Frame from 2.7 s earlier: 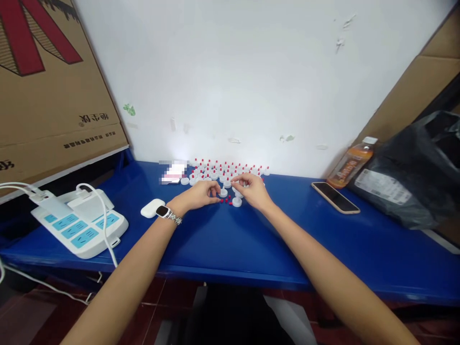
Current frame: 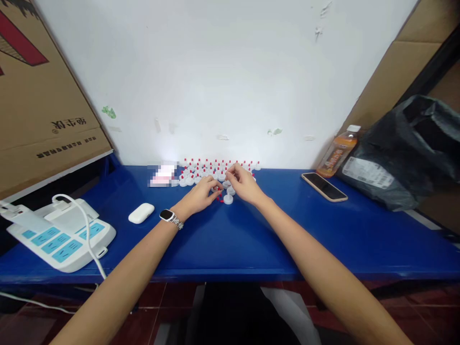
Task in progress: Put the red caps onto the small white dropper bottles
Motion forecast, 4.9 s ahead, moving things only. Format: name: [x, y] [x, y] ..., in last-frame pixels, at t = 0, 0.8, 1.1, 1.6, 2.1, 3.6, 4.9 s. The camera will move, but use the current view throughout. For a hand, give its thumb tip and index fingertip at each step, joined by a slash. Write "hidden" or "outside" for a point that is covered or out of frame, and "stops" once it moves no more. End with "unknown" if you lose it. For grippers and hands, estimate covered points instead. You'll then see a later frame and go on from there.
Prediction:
left hand: [222, 192]/[224, 191] [212, 181]/[214, 181] [209, 180]/[212, 177] [214, 185]/[216, 185] [216, 178]/[217, 178] [220, 195]/[222, 191] [209, 189]/[208, 191]
right hand: [226, 174]/[227, 177] [221, 184]/[220, 186] [219, 180]/[217, 179] [226, 182]/[227, 182] [223, 176]/[220, 175] [226, 177]/[227, 176] [234, 187]/[229, 182]

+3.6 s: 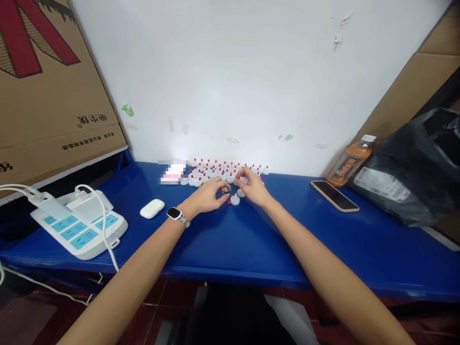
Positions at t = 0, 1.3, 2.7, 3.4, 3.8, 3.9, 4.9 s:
small white dropper bottle: [235, 199] [240, 192] stops
left hand: [230, 196]/[232, 192] [218, 189]/[217, 191] [235, 172]/[233, 177] [234, 180]/[226, 188] [232, 176]/[226, 188] [233, 175]/[227, 188] [219, 168]/[215, 180]
right hand: [237, 179]/[237, 178] [243, 189]/[238, 184] [246, 171]/[244, 174] [231, 188]/[231, 193] [230, 189]/[231, 192] [230, 187]/[232, 194] [246, 179]/[247, 190]

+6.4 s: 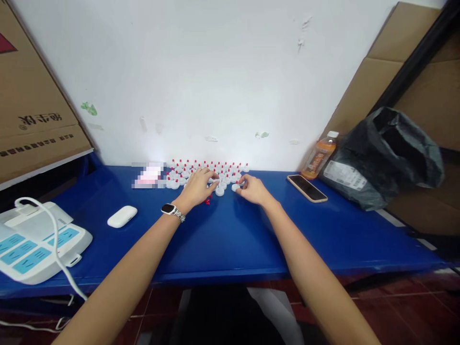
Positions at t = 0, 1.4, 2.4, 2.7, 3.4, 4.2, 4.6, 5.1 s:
left hand: [218, 182]/[218, 180] [212, 178]/[206, 190] [210, 191]/[210, 193] [216, 185]/[216, 186] [219, 182]/[215, 184] [204, 187]/[199, 193] [206, 196]/[206, 195] [203, 188]/[203, 192]
right hand: [238, 190]/[239, 185] [218, 189]/[216, 191] [231, 192]/[228, 187] [242, 183]/[241, 178] [221, 187]/[222, 187] [218, 192]/[220, 193] [219, 199]/[219, 199] [224, 185]/[224, 180]

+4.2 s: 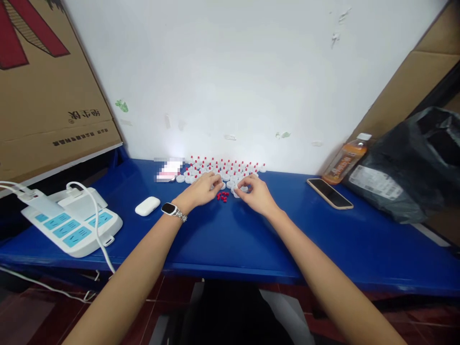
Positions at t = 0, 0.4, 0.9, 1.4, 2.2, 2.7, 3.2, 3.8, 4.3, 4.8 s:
left hand: [223, 183]/[217, 188] [224, 191]/[223, 191] [221, 184]/[220, 188] [222, 185]/[222, 189] [230, 183]/[227, 192] [226, 193]/[225, 194] [207, 175]/[208, 175] [202, 176]/[201, 177] [216, 175]/[211, 182] [208, 164]/[205, 180]
right hand: [237, 189]/[238, 189] [236, 196]/[237, 196] [242, 182]/[242, 178] [234, 172]/[235, 172] [231, 187]/[231, 188] [237, 195]/[237, 193] [237, 198]/[235, 195] [221, 194]/[219, 197] [217, 182]/[216, 183] [225, 183]/[222, 186]

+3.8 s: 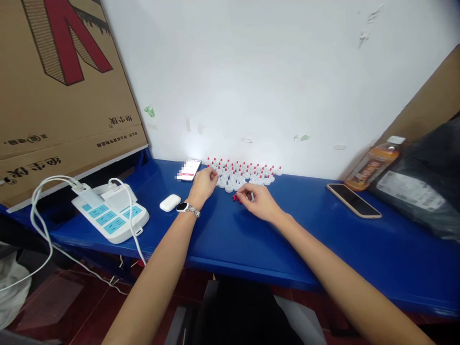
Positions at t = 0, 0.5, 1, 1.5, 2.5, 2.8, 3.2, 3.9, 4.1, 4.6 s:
left hand: [220, 176]/[219, 178] [235, 176]/[229, 183] [228, 165]/[224, 180] [240, 189]/[240, 189] [210, 176]/[210, 175] [207, 176]/[207, 171] [210, 176]/[211, 177] [241, 175]/[235, 187] [228, 167]/[225, 181] [241, 190]/[241, 189]
right hand: [239, 195]/[237, 198] [236, 183]/[234, 184] [243, 184]/[240, 187] [247, 180]/[245, 183] [244, 185]/[242, 188] [242, 184]/[240, 184] [228, 184]/[228, 186] [240, 186]/[236, 183] [248, 179]/[246, 179] [249, 179]/[248, 179]

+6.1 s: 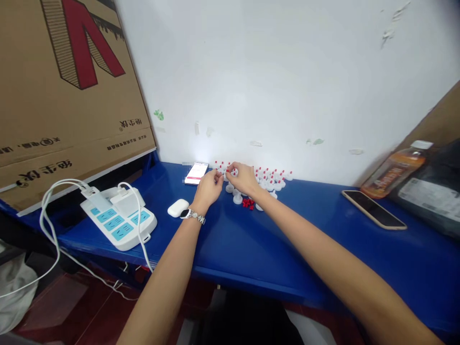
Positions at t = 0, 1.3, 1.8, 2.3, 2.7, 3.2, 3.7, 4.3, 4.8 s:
small red cap: hidden hidden hidden hidden hidden hidden [268, 177] [269, 184] [277, 182]
left hand: [223, 177]/[223, 180] [229, 173]/[229, 185] [230, 194]/[231, 194] [235, 190]/[236, 190] [243, 189]/[243, 191] [257, 188]/[255, 192] [271, 178]/[269, 181] [271, 185]/[267, 190] [260, 177]/[255, 184]
right hand: [227, 173]/[227, 174] [259, 185]/[253, 185] [261, 185]/[261, 185] [265, 191]/[262, 193] [267, 185]/[263, 186] [284, 196]/[283, 198] [282, 184]/[281, 181] [273, 188]/[270, 187] [279, 185]/[275, 183]

